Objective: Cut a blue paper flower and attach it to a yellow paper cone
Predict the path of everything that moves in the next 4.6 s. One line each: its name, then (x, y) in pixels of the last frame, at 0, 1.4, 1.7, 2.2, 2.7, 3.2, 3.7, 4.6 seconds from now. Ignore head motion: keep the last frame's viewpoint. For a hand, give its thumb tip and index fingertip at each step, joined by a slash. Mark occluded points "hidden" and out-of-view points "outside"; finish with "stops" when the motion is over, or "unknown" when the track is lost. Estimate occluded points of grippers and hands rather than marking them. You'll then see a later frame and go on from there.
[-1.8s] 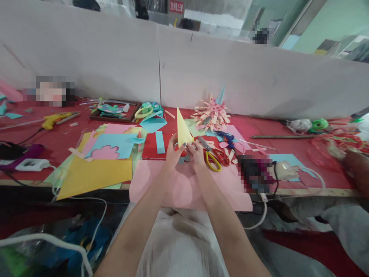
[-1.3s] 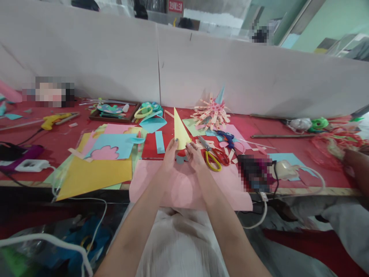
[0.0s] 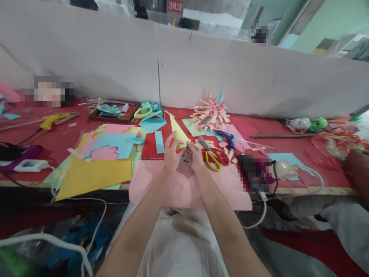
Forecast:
left hand: (184, 146)/(183, 144) (181, 144)/(181, 145) (180, 144)/(180, 145) (179, 144)/(179, 145) (181, 143)/(178, 145) (184, 143)/(176, 133) (183, 142)/(176, 133) (182, 141)/(179, 135)

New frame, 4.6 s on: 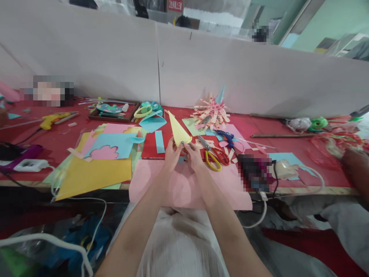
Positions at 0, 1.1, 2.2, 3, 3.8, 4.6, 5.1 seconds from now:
left hand: (182, 141)/(179, 135) (186, 146)/(185, 142) (182, 144)/(177, 135) (182, 142)/(177, 134) (181, 141)/(175, 132) (180, 140)/(176, 132) (185, 143)/(181, 133)

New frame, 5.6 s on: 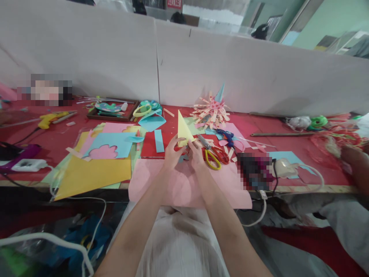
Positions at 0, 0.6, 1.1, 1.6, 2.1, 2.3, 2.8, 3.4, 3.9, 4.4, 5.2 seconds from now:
left hand: (186, 146)/(185, 140) (182, 144)/(180, 145) (181, 142)/(178, 144) (179, 140)/(175, 141) (180, 142)/(177, 139) (180, 142)/(177, 139) (182, 142)/(178, 136) (184, 142)/(177, 130) (178, 139)/(178, 134) stops

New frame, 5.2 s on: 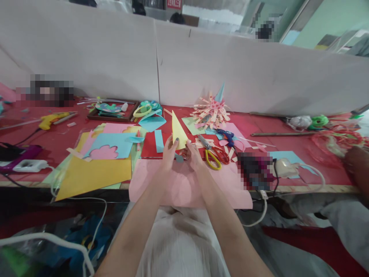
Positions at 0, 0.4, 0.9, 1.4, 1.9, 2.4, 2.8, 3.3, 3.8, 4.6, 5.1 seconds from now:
left hand: (178, 138)/(176, 134) (188, 145)/(184, 141) (187, 146)/(185, 143) (185, 144)/(184, 144) (184, 142)/(182, 144) (182, 143)/(179, 142) (182, 143)/(179, 142) (183, 143)/(180, 142) (183, 142)/(181, 140) (183, 142)/(177, 134) (176, 138)/(176, 132)

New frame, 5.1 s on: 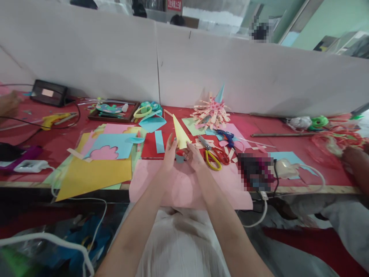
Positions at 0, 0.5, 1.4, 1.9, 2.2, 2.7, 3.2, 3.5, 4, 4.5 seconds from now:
left hand: (177, 138)/(176, 133) (178, 139)/(173, 132) (185, 145)/(184, 144) (183, 143)/(182, 144) (181, 142)/(181, 144) stops

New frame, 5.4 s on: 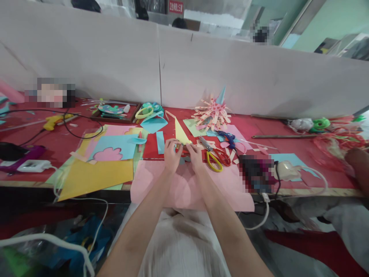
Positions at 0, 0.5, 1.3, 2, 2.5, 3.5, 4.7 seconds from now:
yellow paper cone: (181, 134) (181, 134) (180, 133) (180, 132) (178, 136) (172, 137) (171, 135)
left hand: (181, 145)/(181, 145) (181, 145)/(182, 145) (185, 144)/(176, 134) (185, 143)/(178, 135) unknown

